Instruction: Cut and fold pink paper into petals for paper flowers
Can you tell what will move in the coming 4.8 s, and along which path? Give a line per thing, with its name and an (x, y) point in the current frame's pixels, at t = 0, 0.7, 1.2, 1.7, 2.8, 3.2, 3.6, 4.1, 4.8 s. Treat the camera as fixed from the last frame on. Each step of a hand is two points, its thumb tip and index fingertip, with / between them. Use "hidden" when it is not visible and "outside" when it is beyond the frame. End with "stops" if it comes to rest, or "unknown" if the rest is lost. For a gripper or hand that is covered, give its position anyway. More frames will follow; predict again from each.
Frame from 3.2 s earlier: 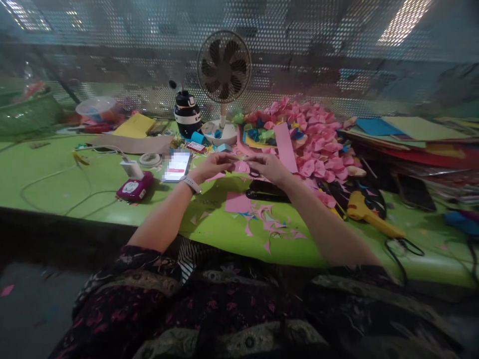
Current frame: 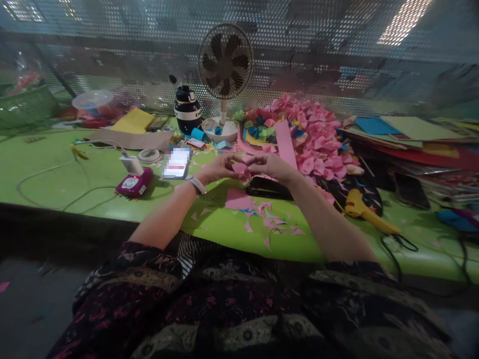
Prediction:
folded pink paper flower: (241, 168) (245, 159) (245, 162) (246, 162) (246, 163) (246, 163) (246, 163) (247, 159) (245, 158)
left hand: (244, 179)/(243, 164) (240, 164)/(241, 153) (239, 167)/(244, 155) (239, 167)/(245, 156) (237, 169)/(245, 156) (237, 169)/(245, 157) (241, 169)/(246, 157) (240, 164)/(243, 163) (242, 159)/(242, 151)
right hand: (244, 171)/(245, 165) (242, 164)/(245, 153) (246, 164)/(247, 155) (247, 166)/(246, 155) (244, 167)/(243, 157) (244, 168)/(243, 158) (242, 169)/(242, 157) (246, 166)/(244, 154) (244, 159)/(250, 154)

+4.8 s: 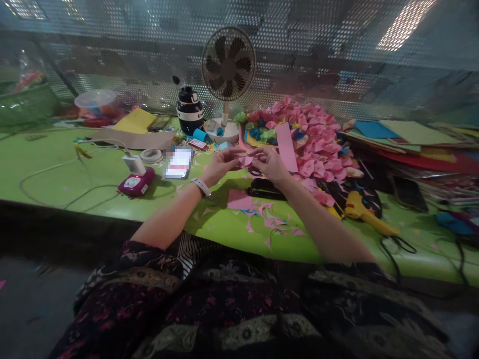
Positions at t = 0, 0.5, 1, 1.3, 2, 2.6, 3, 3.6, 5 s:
left hand: (244, 160)/(244, 152) (245, 158)/(243, 151) (243, 155)/(240, 148) (244, 154)/(242, 148) (238, 147)/(240, 140) (240, 150)/(241, 147) (240, 157)/(241, 150) (240, 155)/(241, 151) (241, 163)/(248, 156)
right hand: (246, 160)/(252, 155) (246, 161)/(247, 156) (247, 160)/(240, 156) (250, 159)/(243, 153) (251, 156)/(251, 155) (250, 157)/(250, 155) (250, 157)/(251, 156) (253, 151)/(254, 147) (257, 160)/(243, 153)

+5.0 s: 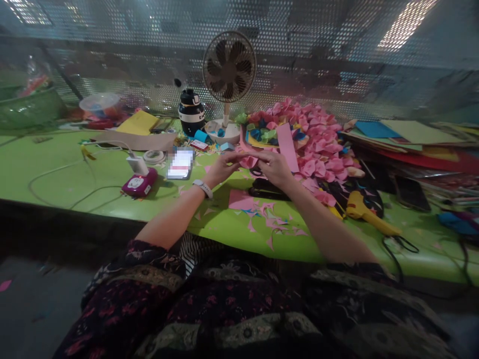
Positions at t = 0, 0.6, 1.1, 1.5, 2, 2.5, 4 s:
right hand: (258, 161)/(244, 153) (255, 164)/(245, 159) (253, 165)/(246, 164) (250, 167)/(243, 171) (250, 168)/(244, 170) (255, 165)/(248, 157) (254, 161)/(253, 160)

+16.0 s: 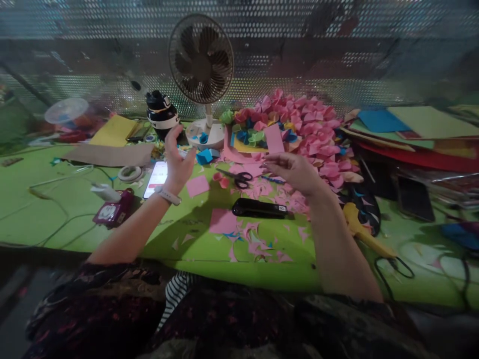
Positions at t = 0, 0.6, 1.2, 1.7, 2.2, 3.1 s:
black stapler: (260, 208) (260, 208) (254, 209) (273, 182) (256, 194) (215, 217)
stack of pink paper squares: (224, 221) (224, 221) (217, 222) (222, 220) (222, 217) (191, 182)
left hand: (194, 147)/(180, 127) (223, 223)/(224, 206) (218, 219)/(222, 207) (216, 224)/(215, 213) (218, 221)/(215, 218) (193, 181)/(189, 175)
right hand: (260, 165)/(259, 160) (266, 176)/(262, 167) (260, 216)/(256, 197) (275, 187)/(276, 179) (258, 202)/(255, 190) (249, 184)/(248, 180)

